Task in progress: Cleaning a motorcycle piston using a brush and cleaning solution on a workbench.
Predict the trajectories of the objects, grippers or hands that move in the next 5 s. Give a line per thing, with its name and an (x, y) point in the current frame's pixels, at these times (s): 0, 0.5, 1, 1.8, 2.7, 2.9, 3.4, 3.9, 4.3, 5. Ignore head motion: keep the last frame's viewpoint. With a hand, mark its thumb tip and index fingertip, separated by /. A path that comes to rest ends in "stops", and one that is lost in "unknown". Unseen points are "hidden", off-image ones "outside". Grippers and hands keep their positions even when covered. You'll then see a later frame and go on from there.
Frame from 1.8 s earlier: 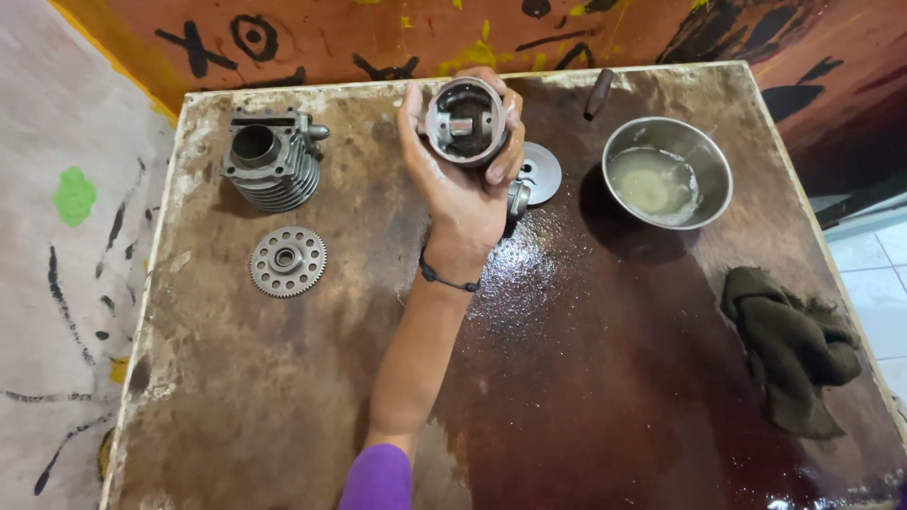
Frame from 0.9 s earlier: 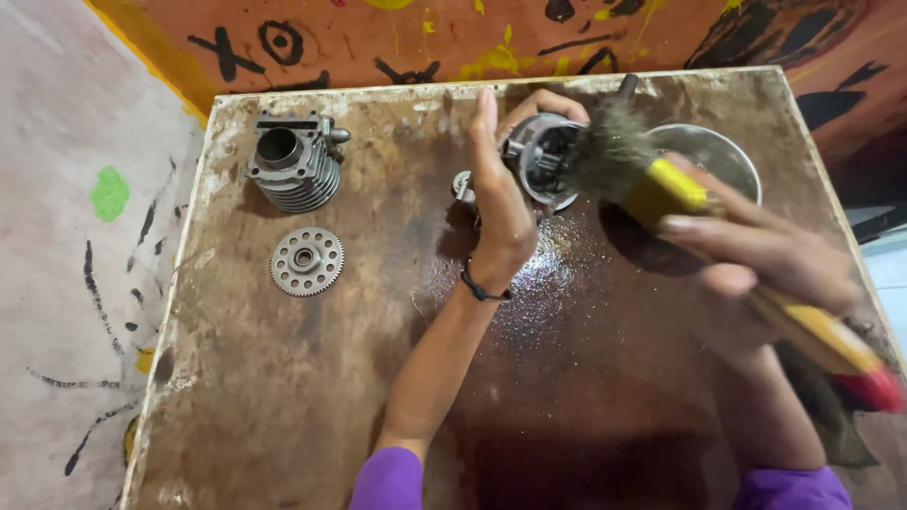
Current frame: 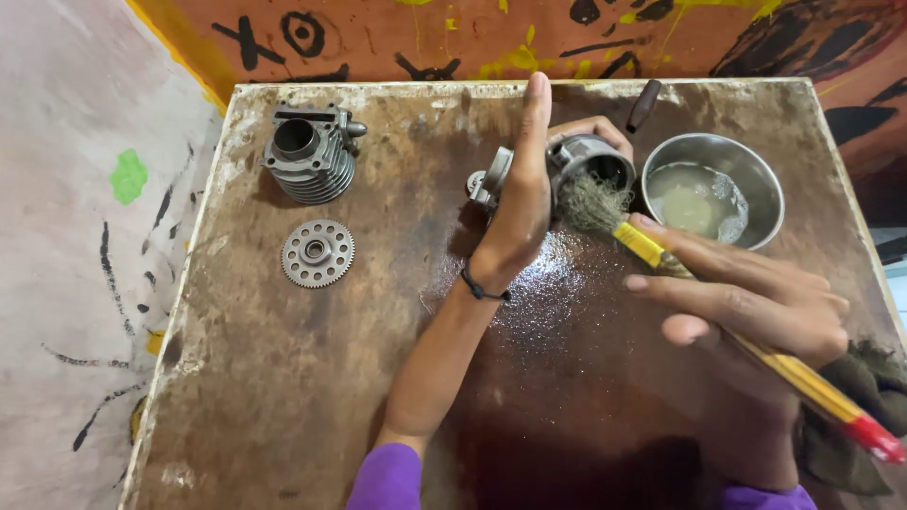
silver metal piston: (591, 177) (560, 179) (597, 190) (587, 192) (624, 199) (626, 196) (618, 194) (627, 193) (629, 193) (623, 216)
paintbrush with red-tipped wooden handle: (716, 305) (782, 288) (738, 309) (702, 240) (737, 284) (746, 286) (743, 281) (748, 282) (754, 293) (783, 341)
left hand: (533, 85)/(617, 169) (496, 113)/(586, 154) (541, 122)/(628, 182) (518, 132)/(610, 175) (579, 122)/(642, 190) (571, 116)/(641, 185) (559, 113)/(627, 184) (568, 118)/(640, 185) (583, 134)/(644, 172) (569, 188)/(636, 181)
right hand: (668, 333)/(653, 265) (814, 336)/(758, 295) (650, 305)/(676, 258) (796, 209)/(658, 224) (700, 245)/(736, 228) (706, 237)/(725, 225) (691, 230)/(705, 221) (694, 228)/(716, 215) (713, 242)/(735, 243) (768, 305)/(783, 284)

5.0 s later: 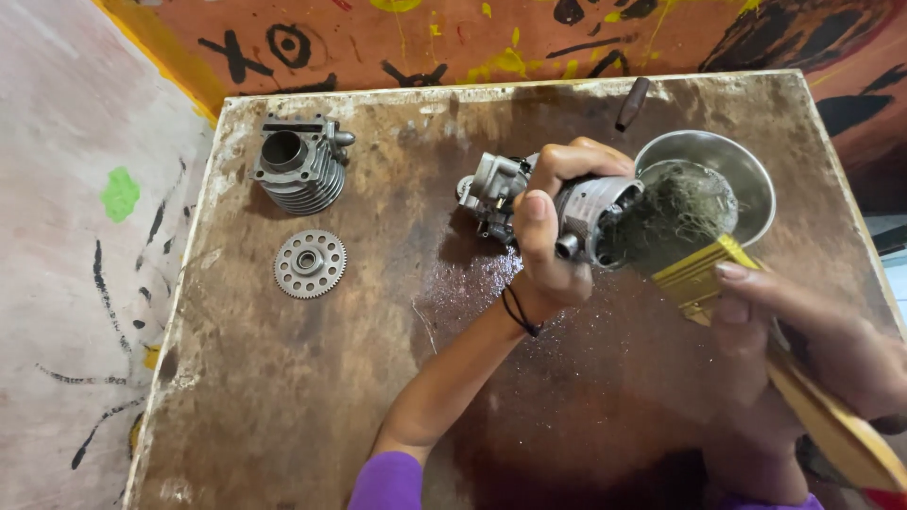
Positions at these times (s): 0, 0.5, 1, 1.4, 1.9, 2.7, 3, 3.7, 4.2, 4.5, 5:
silver metal piston: (598, 220) (619, 235) (617, 226) (609, 209) (613, 209) (572, 212) (573, 207) (597, 212) (544, 172) (566, 183) (577, 186)
paintbrush with red-tipped wooden handle: (765, 340) (782, 343) (724, 322) (738, 306) (706, 296) (753, 340) (748, 354) (757, 276) (789, 304) (685, 294) (701, 291)
left hand: (542, 193)/(611, 184) (568, 207)/(635, 184) (563, 202)/(634, 190) (534, 172)/(618, 178) (548, 172)/(630, 180) (494, 148)/(611, 186) (512, 127)/(604, 178) (538, 147)/(615, 182) (474, 110)/(561, 152) (499, 122)/(589, 154) (518, 125)/(598, 147)
right hand: (750, 305)/(763, 283) (769, 295)/(774, 284) (722, 278)/(723, 280) (744, 289)/(751, 277) (707, 241)/(705, 240) (687, 276)/(692, 275) (639, 283)/(651, 282) (673, 259)/(719, 267) (754, 306)/(767, 267) (669, 289)/(710, 244) (649, 254)/(653, 232)

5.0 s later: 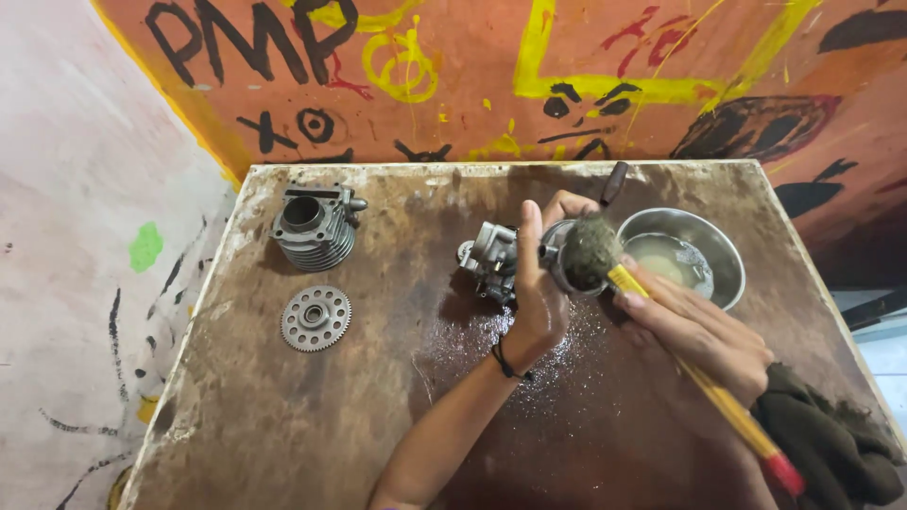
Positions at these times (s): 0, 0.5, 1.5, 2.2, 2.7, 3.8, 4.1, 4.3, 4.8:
silver metal piston: (572, 255) (567, 264) (581, 258) (589, 255) (532, 233) (584, 223) (553, 232) (553, 232) (537, 245)
paintbrush with red-tipped wooden handle: (680, 347) (705, 386) (746, 330) (750, 311) (664, 354) (751, 338) (707, 345) (688, 359) (710, 357)
left hand: (522, 204)/(589, 223) (513, 199)/(591, 257) (583, 252)/(616, 242) (591, 248)/(619, 239) (504, 202)/(552, 200) (566, 207)/(575, 215) (509, 180)/(544, 212) (495, 178)/(547, 208) (482, 175)/(545, 192)
right hand: (635, 314)/(637, 295) (639, 384)/(629, 360) (696, 322)/(667, 281) (694, 296)/(677, 278) (615, 323)/(620, 276) (694, 293)/(709, 255) (645, 312)/(653, 267) (619, 326)/(617, 283) (637, 321)/(638, 280)

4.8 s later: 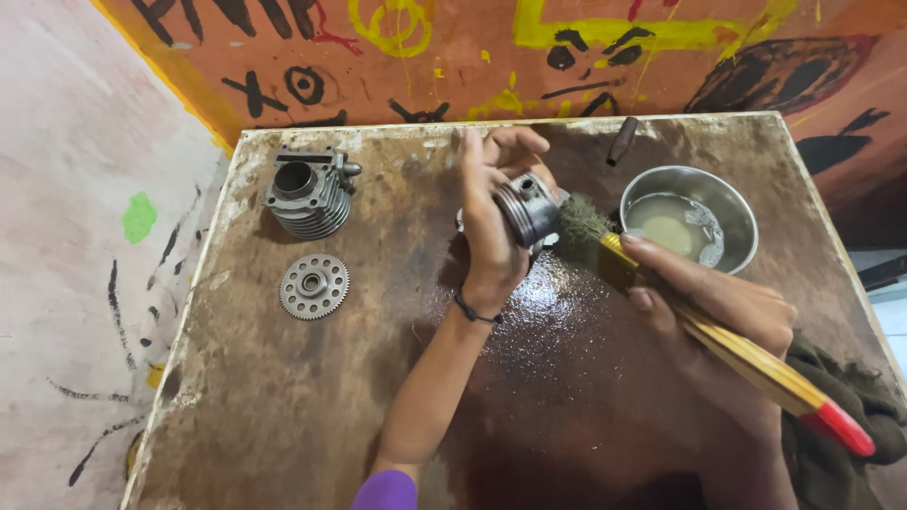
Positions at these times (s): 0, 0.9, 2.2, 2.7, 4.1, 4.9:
silver metal piston: (527, 208) (558, 247) (559, 176) (619, 178) (547, 210) (556, 222)
paintbrush with red-tipped wooden handle: (706, 323) (743, 346) (746, 313) (806, 273) (717, 320) (741, 318)
left hand: (467, 133)/(536, 150) (530, 206)/(567, 137) (522, 137)/(573, 126) (583, 169)/(625, 131) (480, 148)/(570, 186) (489, 159)/(582, 201)
right hand: (630, 287)/(632, 243) (651, 316)/(646, 266) (690, 266)/(704, 229) (778, 246)/(793, 214) (636, 281)/(635, 239) (663, 274)/(663, 232)

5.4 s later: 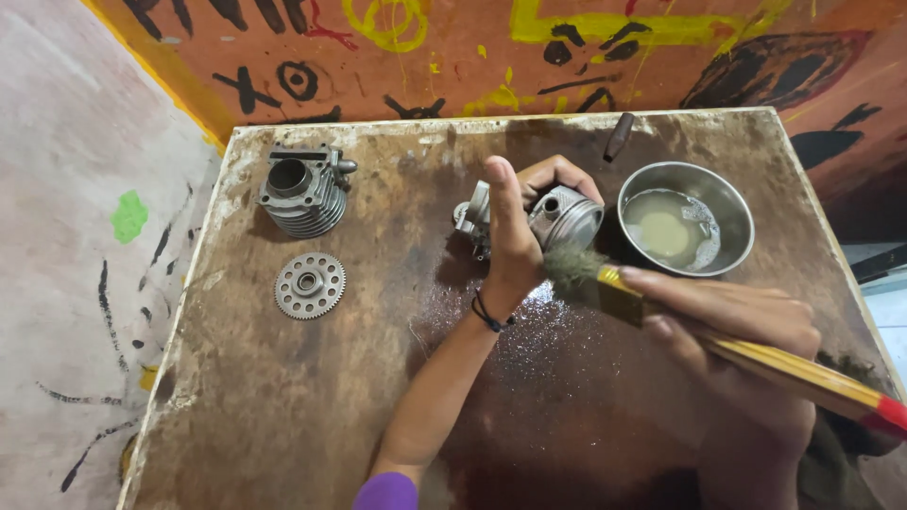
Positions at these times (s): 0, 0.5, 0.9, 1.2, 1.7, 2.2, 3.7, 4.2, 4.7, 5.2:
silver metal piston: (565, 222) (555, 223) (556, 219) (549, 225) (554, 223) (553, 219) (546, 222) (535, 217) (554, 224) (565, 205)
paintbrush with red-tipped wooden handle: (730, 343) (739, 316) (722, 330) (739, 303) (741, 307) (721, 357) (732, 351) (730, 327) (731, 317) (741, 319)
left hand: (488, 164)/(587, 205) (464, 161)/(575, 200) (455, 158)/(571, 195) (462, 161)/(573, 199) (472, 153)/(568, 195) (468, 157)/(563, 196) (460, 159)/(552, 193) (439, 162)/(532, 186) (465, 165)/(552, 191) (495, 147)/(552, 168)
right hand: (661, 305)/(663, 266) (674, 281)/(677, 235) (658, 308)/(659, 253) (673, 278)/(725, 224) (674, 277)/(718, 279) (655, 315)/(686, 307) (660, 294)/(681, 296) (659, 293)/(682, 287) (648, 306)/(663, 297) (679, 308)/(701, 309)

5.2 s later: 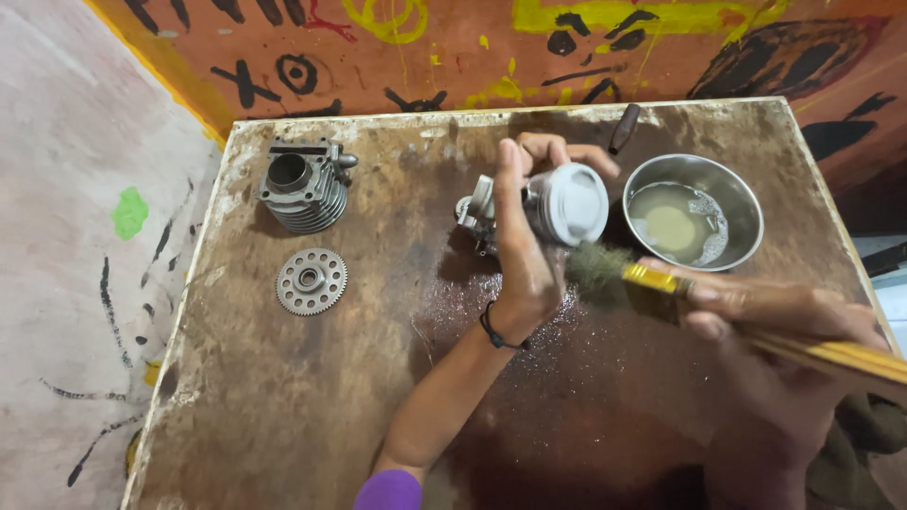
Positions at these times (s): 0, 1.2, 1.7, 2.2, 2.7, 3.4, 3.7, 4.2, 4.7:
silver metal piston: (567, 205) (584, 187) (565, 184) (570, 196) (579, 196) (619, 195) (609, 200) (565, 204) (572, 205)
paintbrush with red-tipped wooden handle: (751, 326) (760, 314) (765, 305) (766, 321) (737, 338) (781, 267) (763, 329) (740, 333) (721, 325)
left hand: (494, 145)/(554, 167) (597, 167)/(615, 186) (572, 159)/(595, 136) (506, 149)/(592, 166) (531, 148)/(593, 168) (584, 161)/(624, 173) (574, 154)/(616, 174) (510, 150)/(580, 168) (523, 144)/(587, 180)
right hand: (686, 314)/(709, 315) (741, 304)/(775, 314) (726, 272)/(763, 275) (709, 289)/(742, 286) (651, 290)/(672, 300) (760, 243)/(776, 245) (715, 280)/(749, 283) (669, 293)/(696, 279) (659, 320)/(652, 303)

